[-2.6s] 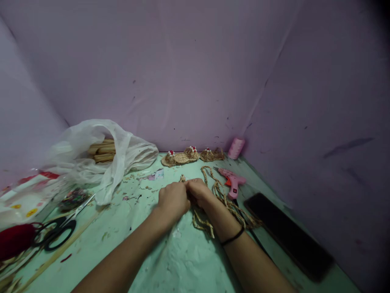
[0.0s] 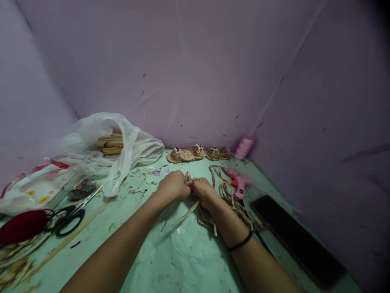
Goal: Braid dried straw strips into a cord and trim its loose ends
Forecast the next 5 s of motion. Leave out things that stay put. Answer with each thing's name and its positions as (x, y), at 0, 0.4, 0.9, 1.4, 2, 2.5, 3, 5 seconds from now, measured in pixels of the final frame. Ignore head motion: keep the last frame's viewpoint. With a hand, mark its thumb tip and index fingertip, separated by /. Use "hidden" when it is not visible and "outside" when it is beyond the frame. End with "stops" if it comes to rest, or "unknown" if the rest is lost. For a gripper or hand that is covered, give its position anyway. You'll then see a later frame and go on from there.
braided straw cord: (188, 179) (188, 180) (187, 181) (188, 180) (186, 180) (187, 179) (189, 178) (201, 188)
dried straw strip: (71, 237) (71, 237) (71, 237) (71, 237) (71, 237) (71, 237) (71, 237) (93, 242)
right hand: (187, 189)/(187, 190) (189, 190)/(187, 189) (188, 191)/(187, 192) (187, 194)/(186, 196) (184, 189)/(184, 193) (187, 191)/(188, 192) (188, 191)/(188, 191) (100, 206)/(101, 206)

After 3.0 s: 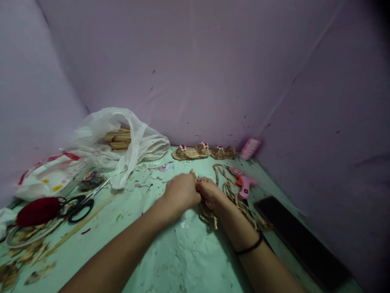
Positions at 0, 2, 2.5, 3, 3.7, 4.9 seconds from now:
braided straw cord: (194, 175) (206, 185) (203, 195) (200, 205) (192, 177) (192, 177)
dried straw strip: (80, 225) (98, 231) (135, 194) (200, 213) (209, 195) (200, 211)
left hand: (194, 195)/(194, 193) (187, 189)/(188, 187) unknown
right hand: (192, 188)/(193, 188) (108, 197)/(109, 198) (124, 176)/(122, 172) (175, 175)/(179, 177) (201, 179)/(200, 180) (192, 189)/(192, 191)

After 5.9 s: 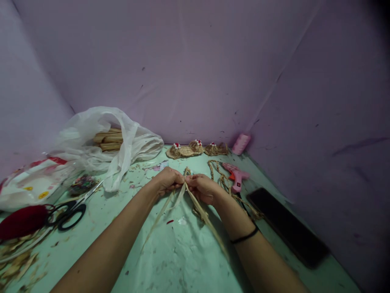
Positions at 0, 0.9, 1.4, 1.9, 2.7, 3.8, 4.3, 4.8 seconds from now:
right hand: (182, 181)/(186, 183) (185, 183)/(187, 188) (185, 187)/(185, 187) (188, 188)/(188, 186) (188, 190)/(188, 190) (183, 188)/(184, 191) unknown

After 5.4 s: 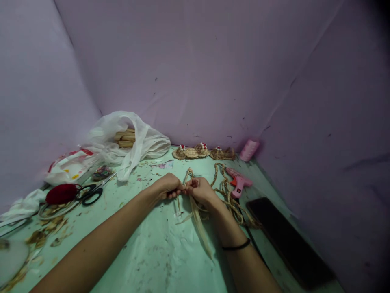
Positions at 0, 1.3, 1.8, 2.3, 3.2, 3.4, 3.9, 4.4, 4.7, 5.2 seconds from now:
left hand: (184, 189)/(184, 192) (179, 189)/(175, 190) (182, 193)/(181, 192) (179, 181)/(178, 185) (181, 192)/(178, 189) (179, 191)/(176, 188) (181, 188)/(178, 188) (180, 191)/(178, 192) stops
right hand: (186, 190)/(187, 190) (182, 189)/(180, 191) (184, 190)/(184, 191) (184, 190)/(184, 191) (187, 195)/(184, 196) (185, 198)/(182, 198) (188, 186)/(186, 186) (182, 190)/(183, 194) (184, 192)/(183, 193) (185, 193)/(185, 194)

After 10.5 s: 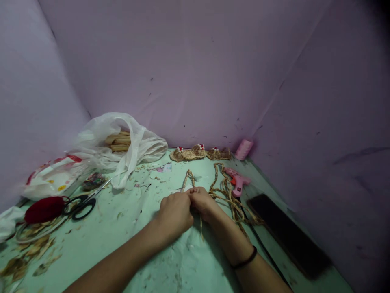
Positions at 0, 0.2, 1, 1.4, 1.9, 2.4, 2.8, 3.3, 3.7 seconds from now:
left hand: (186, 210)/(187, 209) (179, 190)/(179, 196) (183, 196)/(183, 198) (183, 198)/(178, 202) (183, 202)/(180, 203) (184, 199)/(180, 200) (179, 204)/(178, 208) (188, 210)/(187, 211) (184, 201)/(186, 204)
right hand: (187, 200)/(188, 200) (186, 199)/(188, 200) (183, 194)/(185, 199) (185, 198)/(184, 200) (186, 206)/(186, 205) (190, 193)/(187, 196) (185, 202)/(187, 203) stops

